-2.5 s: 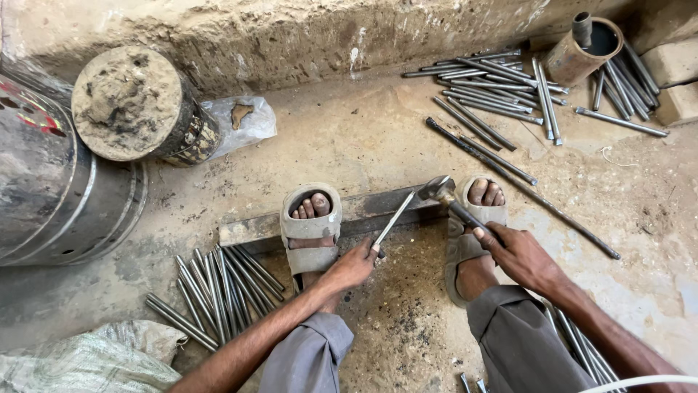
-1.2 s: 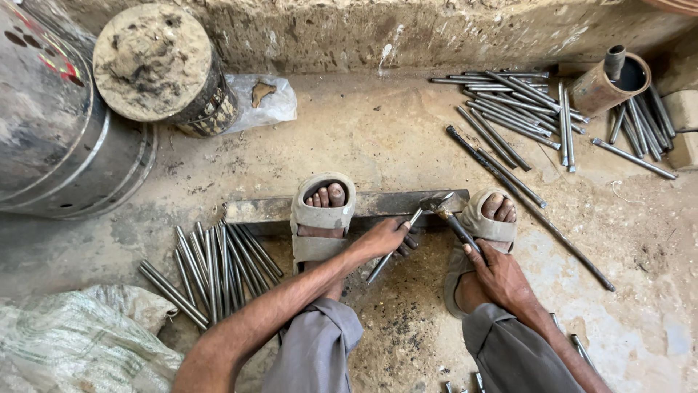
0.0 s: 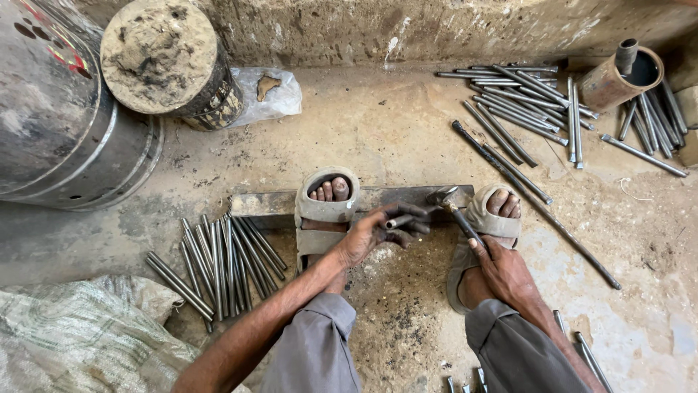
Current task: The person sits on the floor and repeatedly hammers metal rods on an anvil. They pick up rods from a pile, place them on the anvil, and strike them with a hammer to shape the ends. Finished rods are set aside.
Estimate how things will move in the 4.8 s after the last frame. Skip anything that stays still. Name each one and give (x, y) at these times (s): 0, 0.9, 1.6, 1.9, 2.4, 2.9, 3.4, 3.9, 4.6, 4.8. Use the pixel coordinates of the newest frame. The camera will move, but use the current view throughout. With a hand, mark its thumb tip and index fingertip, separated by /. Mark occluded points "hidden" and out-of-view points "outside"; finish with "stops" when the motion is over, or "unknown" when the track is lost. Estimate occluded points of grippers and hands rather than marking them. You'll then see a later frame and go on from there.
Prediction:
hammer with dark handle: (460, 219) (465, 219) (450, 208) (498, 184) (512, 185) (486, 195) (469, 215) (453, 218) (519, 181) (505, 192)
left hand: (391, 214)/(416, 214) (376, 244)/(381, 232) (382, 249)/(387, 254) (382, 248)/(384, 246) (385, 242)/(385, 248) (386, 248)/(382, 249) (381, 237)/(375, 245) (381, 242)/(378, 242) (383, 240)/(384, 254) (386, 239)/(385, 250)
right hand: (475, 242)/(478, 243) (477, 242)/(480, 240) (470, 232)/(472, 234) (511, 220)/(501, 223) (521, 224)/(512, 224) (496, 231)/(491, 236) (479, 241)/(482, 243) (468, 242)/(470, 241) (521, 218)/(507, 217) (502, 223)/(491, 215)

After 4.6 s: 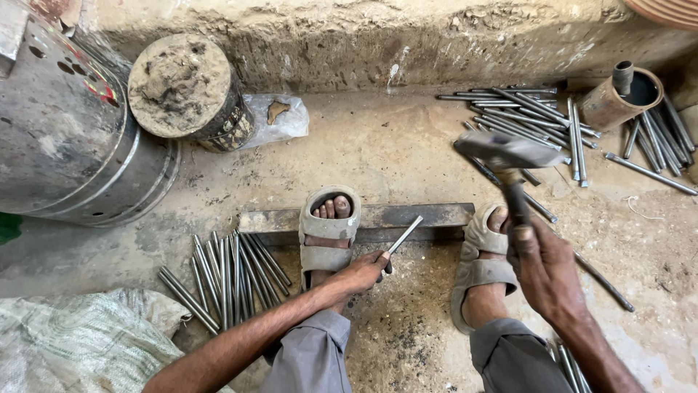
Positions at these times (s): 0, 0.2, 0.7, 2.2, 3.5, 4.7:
hammer with dark handle: (516, 199) (504, 210) (510, 197) (449, 224) (456, 231) (459, 232)
left hand: (385, 257)/(387, 272) (389, 256)/(388, 267) (389, 251)/(390, 252) (392, 251)/(391, 248) (386, 247)/(384, 269) (379, 241)/(384, 265)
right hand: (518, 235)/(506, 234) (501, 241)/(491, 233) (515, 232)/(505, 230) (464, 245)/(473, 249) (473, 256)/(472, 255) (474, 255)/(472, 256)

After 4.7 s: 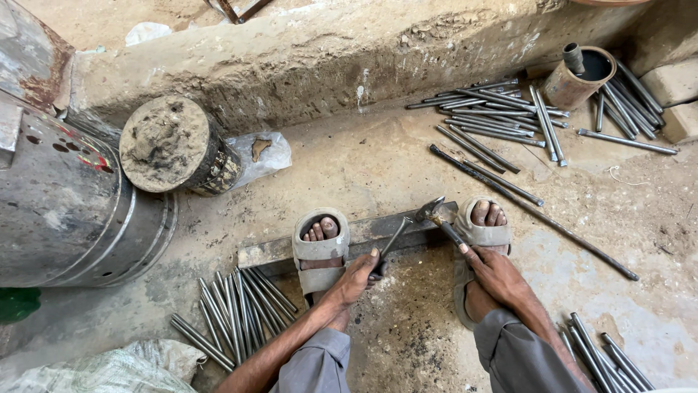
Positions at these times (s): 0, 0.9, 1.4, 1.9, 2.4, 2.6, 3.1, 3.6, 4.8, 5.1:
hammer with dark handle: (449, 231) (441, 238) (441, 238) (442, 240) (439, 242) (452, 241) (474, 219) (440, 227) (439, 230) (438, 232)
short steel rod: (387, 248) (382, 270) (377, 274) (385, 264) (389, 259) (382, 268) (381, 256) (377, 254) (382, 247) (384, 253)
left hand: (371, 253)/(381, 276) (370, 265)/(379, 289) (366, 270)/(373, 294) (369, 267)/(378, 288) (369, 275)/(367, 261) (358, 283)/(360, 273) (366, 275)/(361, 265) (366, 274)/(358, 260) (370, 266)/(368, 261) (372, 269)/(375, 266)
right hand: (467, 251)/(467, 252) (456, 256)/(460, 265) (457, 257)/(462, 272) (454, 257)/(458, 262) (456, 260)/(463, 256) (466, 261)/(475, 258) (485, 238)/(488, 240) (461, 246)/(468, 244) (459, 250)/(465, 244) (458, 251)/(465, 252)

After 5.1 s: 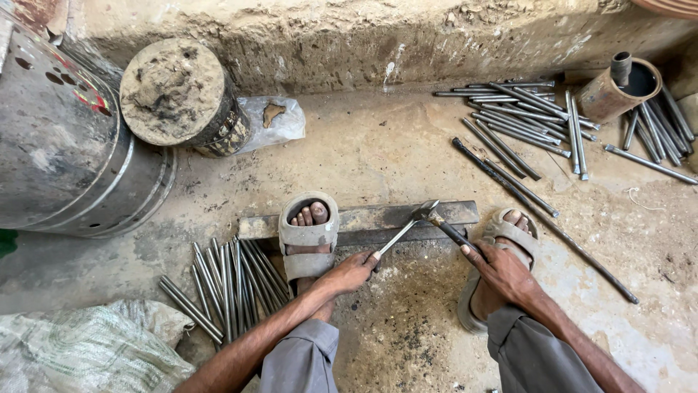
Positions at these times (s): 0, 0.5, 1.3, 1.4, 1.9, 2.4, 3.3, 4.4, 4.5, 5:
hammer with dark handle: (448, 229) (452, 227) (450, 228) (451, 224) (464, 216) (479, 186) (466, 202) (446, 244) (448, 245) (457, 250)
short steel rod: (390, 242) (393, 233) (392, 236) (391, 235) (390, 235) (393, 234) stops
left hand: (377, 257)/(378, 254) (379, 253)/(378, 259) (377, 255)/(376, 263) (376, 254)/(375, 261) (375, 253)/(375, 258) (380, 248)/(374, 255) (383, 246)/(378, 255) (372, 235)/(367, 241) stops
right hand: (468, 252)/(472, 253) (470, 249)/(476, 245) (470, 250)/(473, 243) (472, 246)/(472, 246) (475, 236)/(473, 243) (492, 209)/(499, 212) (471, 229)/(461, 246) (449, 265)/(452, 278) (450, 263)/(451, 277) (458, 270)/(457, 271)

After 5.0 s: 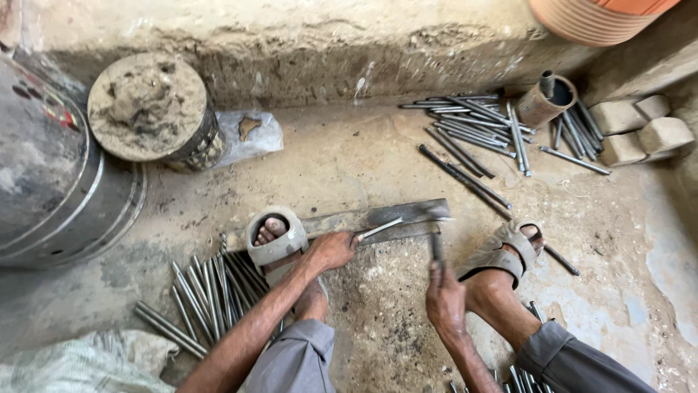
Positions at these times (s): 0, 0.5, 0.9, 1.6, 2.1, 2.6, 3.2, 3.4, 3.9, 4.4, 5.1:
hammer with dark handle: (436, 243) (420, 245) (422, 245) (447, 216) (444, 225) (437, 238) (421, 237) (442, 213) (449, 215) (439, 220) (419, 242)
left hand: (361, 238)/(350, 245) (353, 243)/(343, 254) (354, 244)/(341, 257) (359, 241)/(342, 252) (360, 243)/(346, 252) (357, 244)/(350, 243) (352, 247)/(345, 251) (351, 248)/(344, 252) (352, 249)/(345, 252) (351, 251)/(343, 253) (354, 250)/(348, 250)
right hand: (440, 260)/(437, 263) (425, 255)/(431, 266) (429, 258)/(428, 269) (451, 247)/(443, 260) (448, 246)/(443, 269) (442, 258)/(439, 276) (428, 251)/(432, 257) (454, 240)/(444, 249) (457, 245)/(449, 256) (445, 249)/(442, 262) (424, 258)/(427, 270)

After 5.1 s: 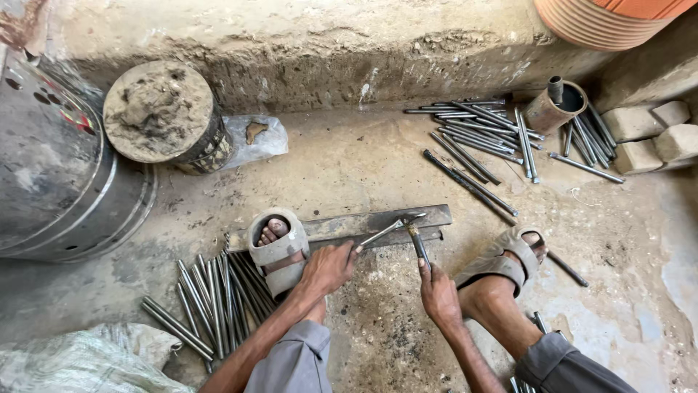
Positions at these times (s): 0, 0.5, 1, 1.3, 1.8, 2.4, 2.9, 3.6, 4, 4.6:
hammer with dark handle: (420, 247) (420, 246) (419, 247) (418, 246) (421, 235) (423, 233) (418, 244) (416, 246) (426, 235) (423, 235)
short steel rod: (374, 238) (355, 256) (371, 235) stops
right hand: (424, 263)/(428, 275) (423, 262)/(422, 276) (422, 263)/(419, 281) (423, 261)/(424, 270) (430, 253)/(427, 269) (429, 250)/(434, 257) (422, 261)/(429, 273) (423, 266)/(424, 272) (435, 259)/(432, 265) (430, 257)/(429, 273)

